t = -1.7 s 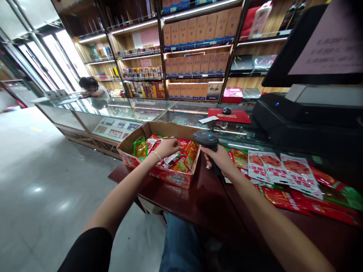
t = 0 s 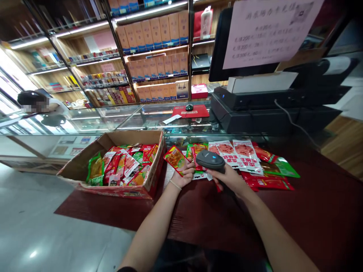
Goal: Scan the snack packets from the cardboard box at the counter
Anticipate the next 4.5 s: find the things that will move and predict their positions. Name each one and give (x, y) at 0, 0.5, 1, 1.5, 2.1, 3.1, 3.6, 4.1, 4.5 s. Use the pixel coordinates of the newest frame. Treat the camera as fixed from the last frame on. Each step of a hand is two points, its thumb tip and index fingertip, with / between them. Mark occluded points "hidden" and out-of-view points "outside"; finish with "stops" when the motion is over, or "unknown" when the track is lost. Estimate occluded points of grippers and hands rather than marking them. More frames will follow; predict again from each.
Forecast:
black handheld barcode scanner: (212, 164) (219, 159) (236, 154) (229, 155) (164, 147) (185, 138) (215, 127) (191, 139) (218, 129)
red and orange snack packet: (176, 159) (183, 160) (203, 156) stops
white and red snack packet: hidden hidden hidden hidden hidden (137, 139) (174, 125) (170, 130) (183, 139)
left hand: (188, 161)/(189, 161) (190, 158)/(192, 159) (195, 159)/(196, 153) (194, 155)/(195, 146) (130, 158)/(128, 155) (123, 135)/(123, 137) (159, 121)/(158, 122) (162, 129)/(166, 127) (174, 135)/(174, 133)
right hand: (206, 170)/(209, 172) (212, 165)/(218, 173) (229, 155)/(231, 162) (221, 156)/(222, 161) (156, 155)/(165, 159) (178, 146)/(183, 149) (208, 130)/(212, 134) (186, 148)/(190, 147) (210, 136)/(217, 138)

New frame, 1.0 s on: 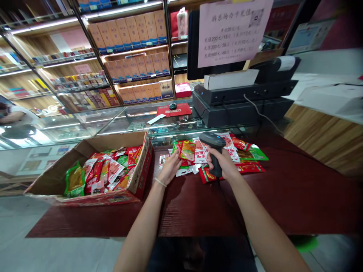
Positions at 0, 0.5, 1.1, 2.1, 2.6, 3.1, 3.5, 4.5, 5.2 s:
black handheld barcode scanner: (213, 146) (207, 147) (145, 147) (164, 135) (191, 122) (171, 137) (194, 124) (210, 116) (156, 143)
white and red snack packet: hidden hidden hidden (120, 142) (158, 124) (155, 130) (167, 138) (201, 147) (201, 147)
left hand: (179, 155)/(180, 150) (176, 151)/(176, 143) (113, 163)/(111, 160) (102, 140)/(103, 142) (139, 122)/(138, 123) (143, 129)/(147, 127) (156, 135)/(157, 132) (175, 142)/(179, 141) (134, 151)/(133, 154)
right hand: (208, 148)/(210, 154) (200, 150)/(202, 154) (137, 155)/(148, 159) (157, 144)/(164, 146) (184, 126)/(190, 129) (167, 146)/(171, 144) (187, 131)/(195, 133) (203, 123)/(208, 127) (151, 150)/(158, 154)

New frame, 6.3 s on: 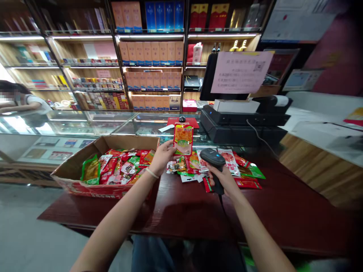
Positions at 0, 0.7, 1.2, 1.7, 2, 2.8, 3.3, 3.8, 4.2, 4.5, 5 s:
black handheld barcode scanner: (213, 162) (218, 177) (207, 188) (249, 184) (278, 183) (267, 183) (223, 162) (156, 154) (147, 155) (151, 155) (176, 157)
red and orange snack packet: (183, 139) (185, 173) (185, 173) (187, 173) (203, 168) (223, 161) stops
green-edged snack packet: (91, 169) (91, 169) (91, 169) (91, 169) (91, 169) (91, 169) (91, 169) (91, 169) (106, 164) (113, 162) (137, 146)
left hand: (180, 147)/(180, 142) (186, 167)/(184, 166) (187, 167)/(184, 168) (187, 168)/(188, 170) (202, 163)/(201, 167) (219, 157)/(219, 154) (183, 154)/(186, 150) (110, 158)/(111, 155) unknown
right hand: (207, 166)/(209, 171) (212, 182)/(217, 190) (204, 197)/(203, 191) (244, 186)/(245, 193) (273, 183)/(266, 184) (264, 183)/(258, 183) (216, 168)/(217, 172) (151, 163)/(157, 162) (142, 163)/(149, 163) (146, 163)/(152, 163) (170, 165)/(175, 166)

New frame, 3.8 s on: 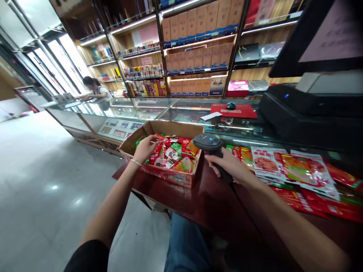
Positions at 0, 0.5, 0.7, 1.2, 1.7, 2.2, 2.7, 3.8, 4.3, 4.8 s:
black handheld barcode scanner: (209, 147) (197, 146) (203, 147) (238, 154) (259, 160) (325, 177) outside (245, 158) (195, 146) (207, 149)
green-edged snack packet: (140, 145) (152, 145) (159, 146) (185, 134) (213, 137) (250, 139) (313, 206) (319, 214) stops
white and red snack packet: hidden hidden hidden hidden (149, 151) (149, 151) (149, 151) (149, 151) (151, 147) (154, 137)
right hand: (205, 155)/(210, 155) (193, 154)/(199, 155) (198, 155)/(203, 155) (230, 163)/(234, 165) (253, 172)/(253, 162) (311, 185)/(314, 183) outside (236, 166)/(243, 171) (190, 154)/(196, 156) (201, 157)/(206, 158)

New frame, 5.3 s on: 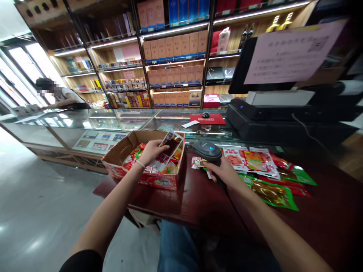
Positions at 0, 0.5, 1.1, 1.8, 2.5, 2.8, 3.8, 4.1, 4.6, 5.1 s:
black handheld barcode scanner: (208, 154) (236, 161) (295, 193) (271, 181) (206, 149) (199, 142) (206, 142) (205, 143) (207, 141) (216, 142)
white and red snack packet: (169, 146) (198, 144) (222, 189) (221, 185) (217, 185) stops
red and orange snack packet: hidden hidden (175, 151) (175, 151) (175, 151) (176, 150) (177, 138) (174, 146) (176, 140) (177, 142)
left hand: (170, 147)/(169, 147) (195, 147)/(194, 148) (230, 193)/(232, 189) (229, 192)/(231, 183) (169, 144)/(170, 142) (175, 147)/(174, 145) (173, 136)/(171, 135) (173, 138)/(172, 138) (172, 136)/(172, 129) (178, 134)/(176, 129)
right hand: (203, 162)/(207, 160) (229, 170)/(229, 169) (282, 196)/(291, 210) (261, 188)/(268, 198) (201, 156)/(209, 161) (195, 148)/(201, 151) (202, 146)/(207, 151) (201, 148)/(207, 155) (202, 147)/(208, 151) (213, 149)/(217, 151)

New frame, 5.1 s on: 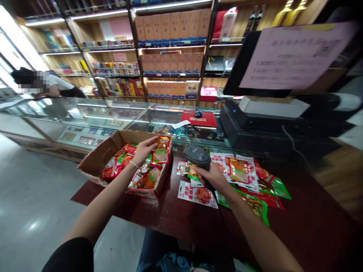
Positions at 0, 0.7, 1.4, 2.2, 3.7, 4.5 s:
black handheld barcode scanner: (198, 159) (281, 189) (260, 175) (172, 154) (203, 159) (254, 180)
red and orange snack packet: (162, 149) (233, 166) (206, 163) (206, 163) hidden hidden
long red snack packet: hidden hidden hidden (125, 165) (175, 154) (212, 158)
left hand: (160, 144)/(159, 136) (237, 159)/(236, 151) (218, 151)/(218, 148) (134, 152)/(134, 150) (174, 157)/(178, 149) (208, 162)/(211, 159)
right hand: (193, 167)/(198, 168) (272, 191)/(273, 191) (252, 179)/(254, 183) (168, 161)/(173, 162) (197, 165)/(202, 165) (248, 184)/(251, 187)

